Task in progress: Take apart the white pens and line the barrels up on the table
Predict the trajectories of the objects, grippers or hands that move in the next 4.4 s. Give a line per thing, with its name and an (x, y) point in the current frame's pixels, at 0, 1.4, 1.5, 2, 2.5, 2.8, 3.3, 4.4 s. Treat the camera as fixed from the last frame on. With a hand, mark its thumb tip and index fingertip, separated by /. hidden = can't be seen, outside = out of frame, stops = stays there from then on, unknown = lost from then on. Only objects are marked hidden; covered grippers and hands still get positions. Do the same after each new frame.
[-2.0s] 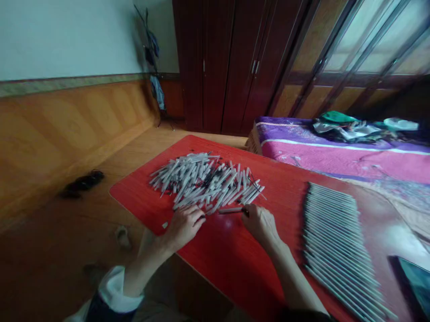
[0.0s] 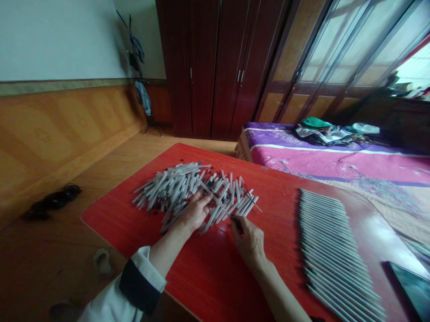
white pen barrel (first): (210, 191) (223, 207) (217, 207) (209, 201) (220, 209) (229, 213) stops
left hand: (213, 195)/(213, 192) (227, 216)/(235, 210) (226, 214)/(232, 212) (214, 200)/(217, 198) (224, 211)/(227, 208) (232, 221)/(237, 220) stops
right hand: (235, 221)/(232, 220) (238, 214)/(234, 217) (229, 210)/(224, 212) (222, 220)/(220, 224) (233, 214)/(229, 212) (251, 207)/(248, 205) (247, 208)/(245, 206) (243, 211)/(240, 210)

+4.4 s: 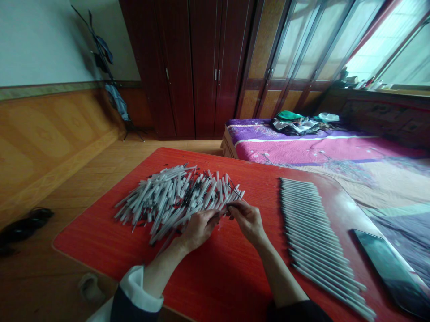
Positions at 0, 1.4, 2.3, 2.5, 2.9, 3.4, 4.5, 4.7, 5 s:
white pen barrel (first): (215, 212) (216, 212) (216, 213) (216, 214) (216, 214) (216, 214) (192, 193) stops
left hand: (221, 218)/(225, 216) (220, 218)/(223, 216) (219, 219)/(223, 215) (220, 219)/(223, 216) (219, 219)/(223, 215) (221, 220)/(223, 218) (197, 197)/(199, 197) stops
right hand: (229, 207)/(227, 207) (231, 206)/(228, 202) (230, 206)/(227, 205) (229, 207)/(227, 207) (230, 206)/(227, 205) (229, 207)/(227, 208) (216, 192)/(216, 195) stops

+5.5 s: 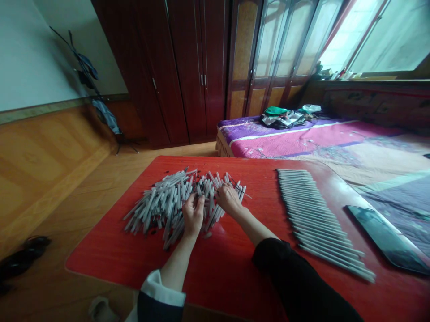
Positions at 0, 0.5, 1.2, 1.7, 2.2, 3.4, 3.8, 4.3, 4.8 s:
white pen barrel (first): (198, 192) (209, 200) (209, 200) (208, 199) (211, 199) (211, 200) (226, 215) (332, 268) (336, 268)
left hand: (204, 195)/(205, 195) (204, 195)/(202, 195) (206, 195)/(204, 195) (205, 195)/(203, 195) (207, 197)/(205, 195) (211, 197)/(209, 198) (227, 213)/(226, 209) (214, 201)/(227, 204) (199, 196)/(222, 199)
right hand: (218, 193)/(217, 195) (228, 212)/(225, 212) (229, 212)/(224, 214) (233, 207)/(232, 206) (234, 207)/(235, 205) (233, 204)/(226, 206) (243, 227)/(238, 227) (359, 285)/(348, 271) (348, 279)/(349, 259)

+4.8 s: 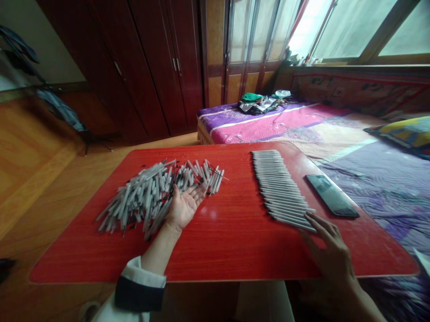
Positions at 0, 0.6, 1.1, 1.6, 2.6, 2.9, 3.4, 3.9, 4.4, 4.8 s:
white pen barrel (second): hidden hidden hidden hidden (182, 184) (196, 190) (196, 189) stops
left hand: (176, 183)/(199, 183) (176, 184)/(184, 189) (202, 197)/(201, 181) (154, 181)/(173, 171) (188, 185)/(189, 184) (202, 192)/(204, 187) (199, 192)/(202, 187) (196, 189)/(197, 187) stops
right hand: (301, 230)/(303, 215) (235, 169)/(220, 178) unknown

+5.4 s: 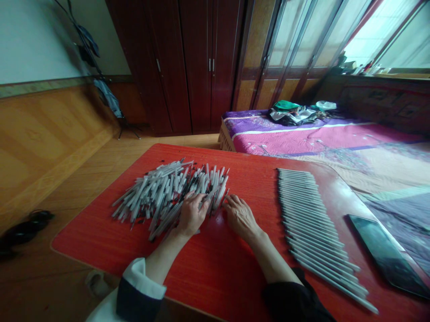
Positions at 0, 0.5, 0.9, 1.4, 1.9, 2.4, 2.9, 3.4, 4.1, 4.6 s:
white pen barrel (second): (206, 198) (206, 197) (204, 198) (203, 198) (206, 197) (207, 198) (207, 197) (191, 191) (194, 191) (199, 195)
thin black ink refill: hidden (224, 200) (224, 197) (226, 196) (242, 185) (239, 186) (219, 190) hidden hidden hidden
left hand: (208, 200)/(209, 197) (208, 200)/(209, 197) (208, 200)/(208, 198) (207, 199)/(208, 197) (206, 200)/(210, 198) (209, 202)/(211, 199) (209, 200)/(211, 199) (194, 192)/(196, 189) (196, 192)/(197, 188) (201, 196)/(203, 193)
right hand: (227, 209)/(223, 210) (226, 211)/(222, 211) (225, 208)/(221, 211) (226, 204)/(225, 206) (242, 186)/(243, 188) (241, 186)/(242, 188) (229, 191)/(228, 178) (230, 184)/(227, 183) (224, 177)/(225, 177) (224, 185)/(224, 183)

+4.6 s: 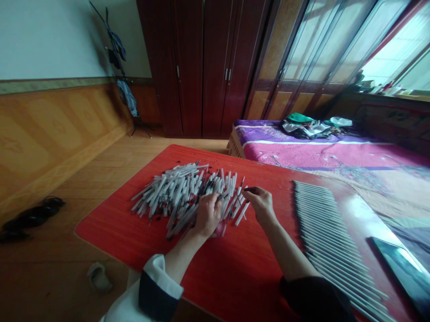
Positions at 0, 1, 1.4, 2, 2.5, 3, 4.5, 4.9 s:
white pen barrel (second): (218, 199) (233, 208) stops
left hand: (221, 200)/(223, 197) (232, 211)/(234, 210) stops
right hand: (244, 191)/(242, 190) (249, 206)/(249, 203) (248, 207)/(246, 203) (247, 206)/(245, 207) (246, 206)/(244, 209) (247, 206)/(244, 205) stops

